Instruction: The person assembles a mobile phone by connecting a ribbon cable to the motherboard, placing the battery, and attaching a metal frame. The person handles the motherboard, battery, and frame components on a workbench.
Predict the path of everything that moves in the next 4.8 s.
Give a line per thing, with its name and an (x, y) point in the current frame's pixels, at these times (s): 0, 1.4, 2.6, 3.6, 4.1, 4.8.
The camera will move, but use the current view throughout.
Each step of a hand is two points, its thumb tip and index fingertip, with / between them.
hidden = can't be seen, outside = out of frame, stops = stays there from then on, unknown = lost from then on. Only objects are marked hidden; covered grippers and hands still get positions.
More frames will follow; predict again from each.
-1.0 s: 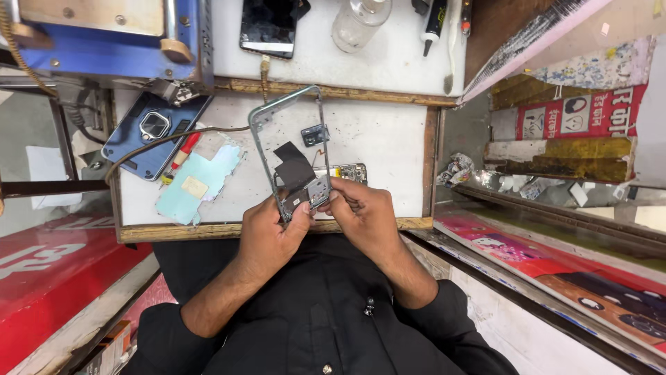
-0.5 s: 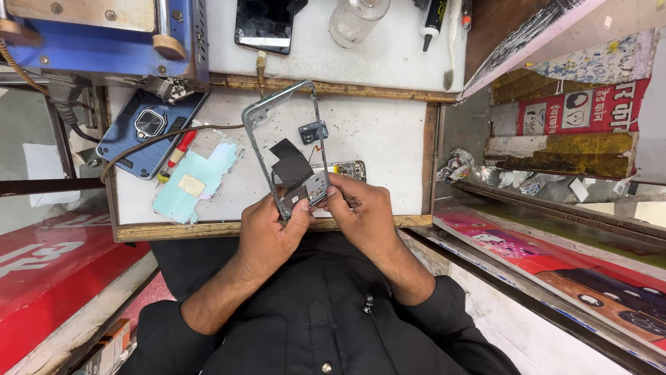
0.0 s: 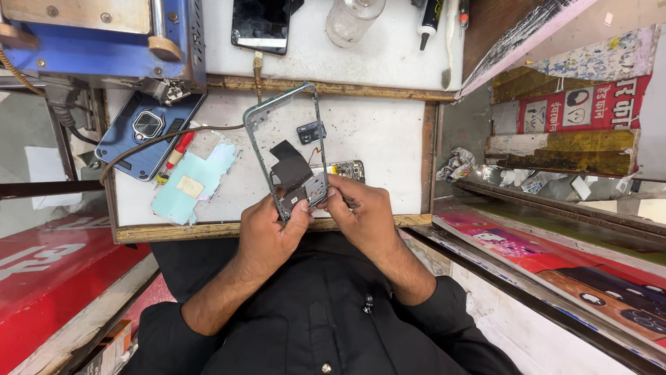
grey metal phone frame: (288, 152) (289, 149) (282, 149) (270, 145) (294, 152) (267, 137)
left hand: (304, 203)/(302, 197) (305, 202)/(310, 198) (291, 199)/(294, 198) (283, 201)/(283, 195) (299, 204)/(294, 200) (290, 192)/(293, 189)
right hand: (329, 190)/(320, 173) (334, 192)/(329, 180) (321, 194)/(310, 182) (311, 190)/(310, 176) (319, 192)/(326, 188) (327, 255)/(334, 254)

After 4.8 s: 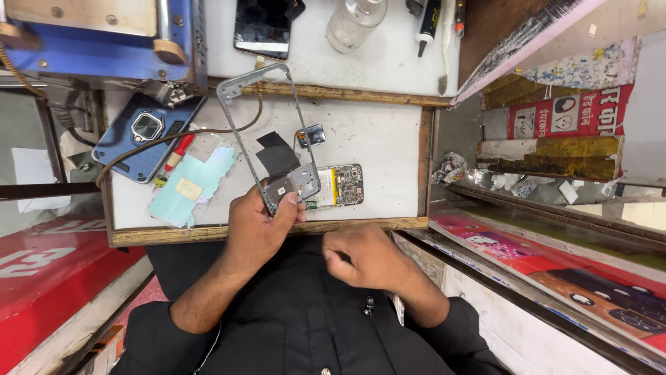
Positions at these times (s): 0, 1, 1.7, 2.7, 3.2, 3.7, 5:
grey metal phone frame: (271, 140) (305, 159) (267, 140) (326, 147) (331, 153) (346, 152) (342, 159)
left hand: (293, 195)/(296, 191) (314, 211)/(304, 210) (279, 192)/(298, 190) (303, 200)/(309, 187) (302, 195)/(307, 185) (312, 201)/(319, 178) (307, 197)/(314, 175)
right hand: (329, 257)/(336, 257) (331, 197)/(338, 194) (302, 264)/(307, 261) (338, 199)/(334, 184) (333, 205)/(328, 191) (345, 203)/(339, 192) (340, 209)/(336, 197)

